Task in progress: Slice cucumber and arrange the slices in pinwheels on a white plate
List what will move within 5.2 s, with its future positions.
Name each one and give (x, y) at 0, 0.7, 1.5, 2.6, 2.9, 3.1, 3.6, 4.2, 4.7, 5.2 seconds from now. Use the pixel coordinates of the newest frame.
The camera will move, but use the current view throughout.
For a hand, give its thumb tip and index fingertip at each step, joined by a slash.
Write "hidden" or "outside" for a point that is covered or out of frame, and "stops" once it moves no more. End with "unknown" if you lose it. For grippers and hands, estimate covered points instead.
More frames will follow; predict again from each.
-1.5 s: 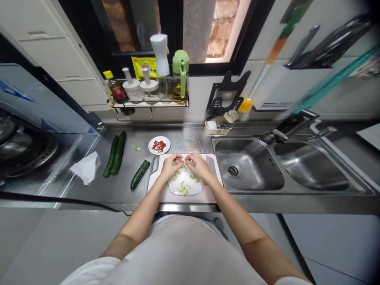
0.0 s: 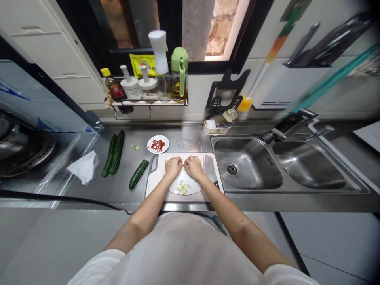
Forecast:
thin cucumber slice: hidden hidden hidden hidden hidden hidden hidden (167, 151) (185, 162) (189, 165)
left hand: (182, 164)/(181, 163) (181, 164)/(181, 162) (178, 162)/(178, 162) (158, 152)/(158, 152) (153, 150)/(153, 150) (154, 149)/(154, 150) (154, 149)/(155, 149) (168, 152)/(167, 150) (185, 163)/(183, 159) (189, 166)/(188, 162)
right hand: (185, 163)/(185, 165) (186, 162)/(186, 163) (187, 161)/(187, 162) (196, 161)/(196, 164) (197, 169)/(197, 172) (195, 172)/(195, 175) (198, 174)/(197, 177) (197, 172)/(196, 174) (192, 163)/(189, 162) (192, 165)/(190, 166)

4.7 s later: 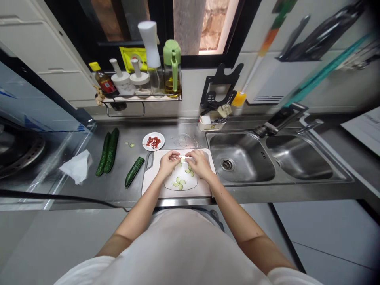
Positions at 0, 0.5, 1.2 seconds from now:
left hand: (180, 159)/(179, 155) (185, 162)/(184, 158) (184, 166)/(185, 162)
right hand: (187, 158)/(185, 157) (187, 160)/(186, 161) (193, 165)/(192, 166)

